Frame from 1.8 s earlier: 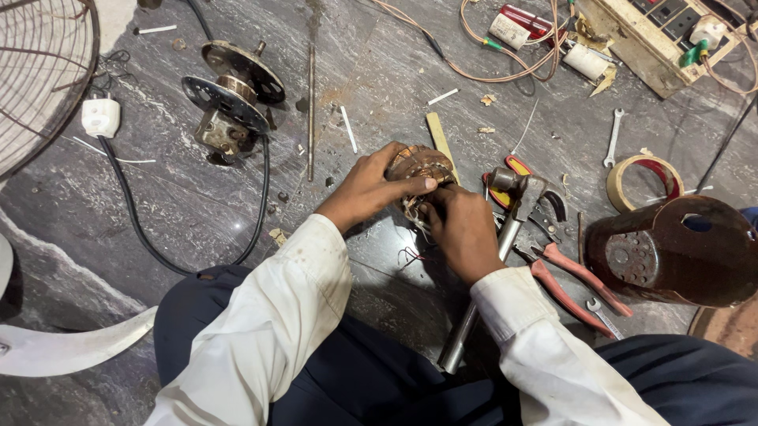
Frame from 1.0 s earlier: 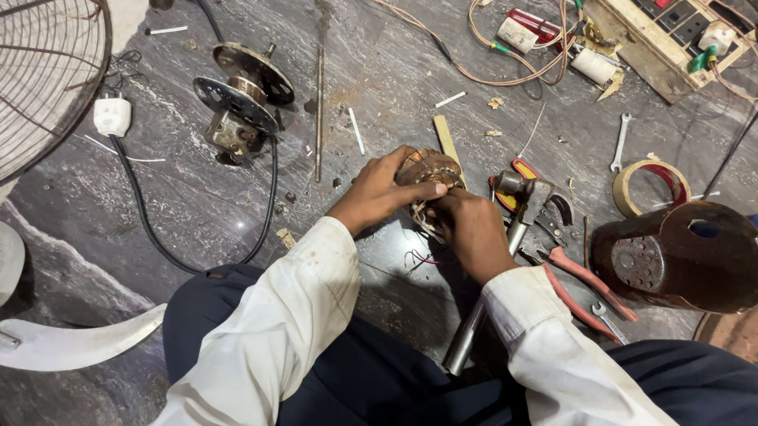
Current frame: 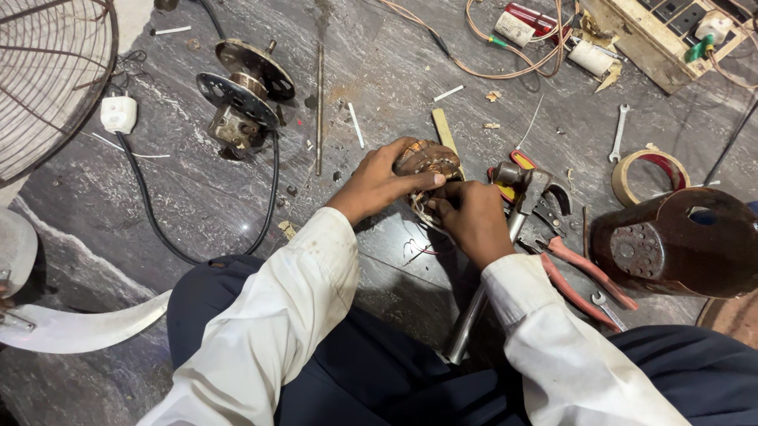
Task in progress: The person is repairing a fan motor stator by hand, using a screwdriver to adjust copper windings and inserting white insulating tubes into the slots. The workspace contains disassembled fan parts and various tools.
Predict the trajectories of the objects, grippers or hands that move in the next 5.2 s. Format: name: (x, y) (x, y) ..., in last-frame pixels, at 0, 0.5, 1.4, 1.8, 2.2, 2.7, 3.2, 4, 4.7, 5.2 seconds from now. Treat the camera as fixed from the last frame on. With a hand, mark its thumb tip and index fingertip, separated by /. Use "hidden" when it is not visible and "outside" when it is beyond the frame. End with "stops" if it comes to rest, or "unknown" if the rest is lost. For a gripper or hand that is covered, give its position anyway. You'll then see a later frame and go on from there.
left hand: (441, 181)/(428, 156) (443, 180)/(428, 152) (443, 179)/(428, 151) (442, 179)/(425, 150) (440, 178)/(426, 149) (443, 178)/(423, 144) (438, 172)/(423, 138) stops

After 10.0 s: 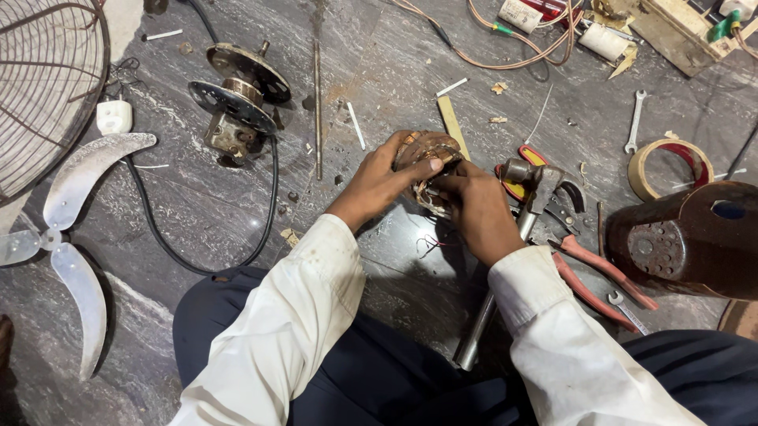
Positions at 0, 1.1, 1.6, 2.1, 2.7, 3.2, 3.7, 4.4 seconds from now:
left hand: (439, 165)/(425, 139) (443, 172)/(429, 143) (440, 167)/(429, 138) (441, 169)/(430, 139) (437, 176)/(430, 148) (438, 178)/(419, 156) stops

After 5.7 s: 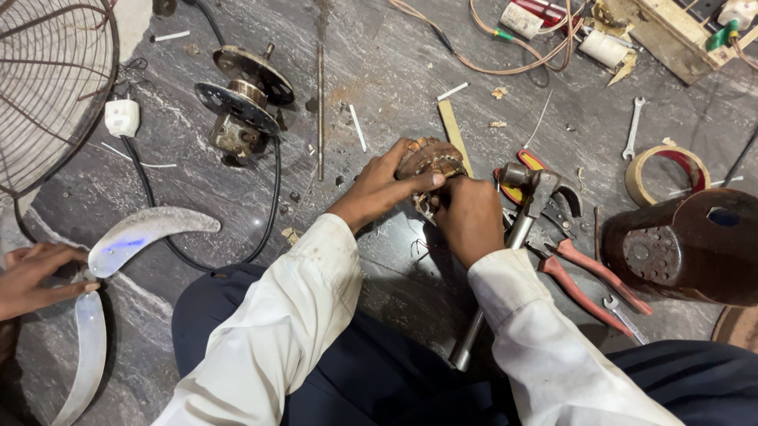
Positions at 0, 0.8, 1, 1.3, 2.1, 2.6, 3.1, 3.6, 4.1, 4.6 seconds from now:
left hand: (441, 180)/(427, 154) (443, 183)/(424, 156) (446, 183)/(422, 154) (443, 176)/(420, 140) (424, 203)/(397, 130) (415, 200)/(396, 130) (416, 197)/(401, 132) (417, 202)/(402, 133) stops
right hand: (438, 200)/(443, 196) (441, 203)/(482, 188) (438, 206)/(465, 169) (436, 203)/(456, 170) (423, 201)/(451, 177) (430, 199)/(448, 174) (431, 192)/(458, 175) stops

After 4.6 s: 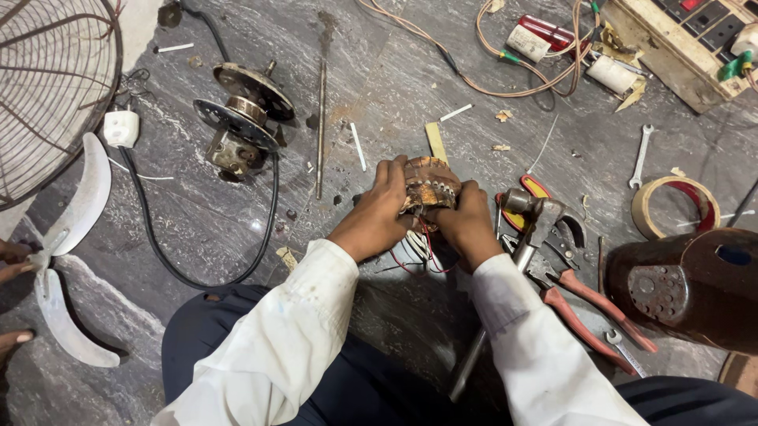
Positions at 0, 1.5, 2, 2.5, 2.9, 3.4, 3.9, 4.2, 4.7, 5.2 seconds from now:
right hand: (428, 213)/(457, 194) (428, 224)/(427, 219) (428, 221)/(433, 220) (425, 229)/(429, 220) (426, 230)/(428, 222) (429, 226)/(427, 222) (424, 228)/(428, 220) (423, 230)/(427, 222) (426, 229)/(427, 220) (422, 234)/(425, 228)

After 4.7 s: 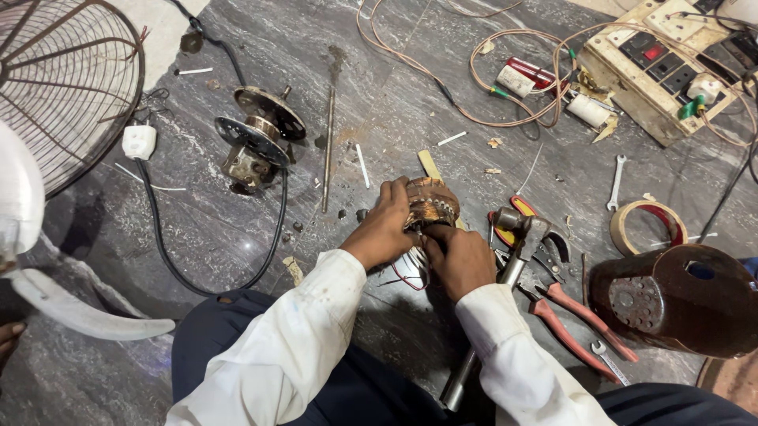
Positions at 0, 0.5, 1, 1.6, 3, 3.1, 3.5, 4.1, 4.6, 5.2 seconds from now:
green-handled screwdriver: (490, 249) (490, 249) hidden hidden hidden hidden (476, 255) (508, 263) (475, 251) (471, 249)
left hand: (415, 244)/(403, 179) (414, 240)/(401, 180) (419, 238)/(400, 187) (417, 237)/(400, 185) (419, 238)/(400, 190) (419, 237)/(400, 189) (414, 240)/(401, 195) (415, 240)/(403, 194) stops
right hand: (424, 239)/(425, 231) (420, 244)/(422, 240) (428, 236)/(436, 233) (433, 228)/(457, 214) (478, 246)/(499, 240) (479, 247)/(501, 242) (490, 236)/(517, 197) (479, 232)/(464, 244) (456, 240)/(453, 243) (457, 238)/(455, 237)

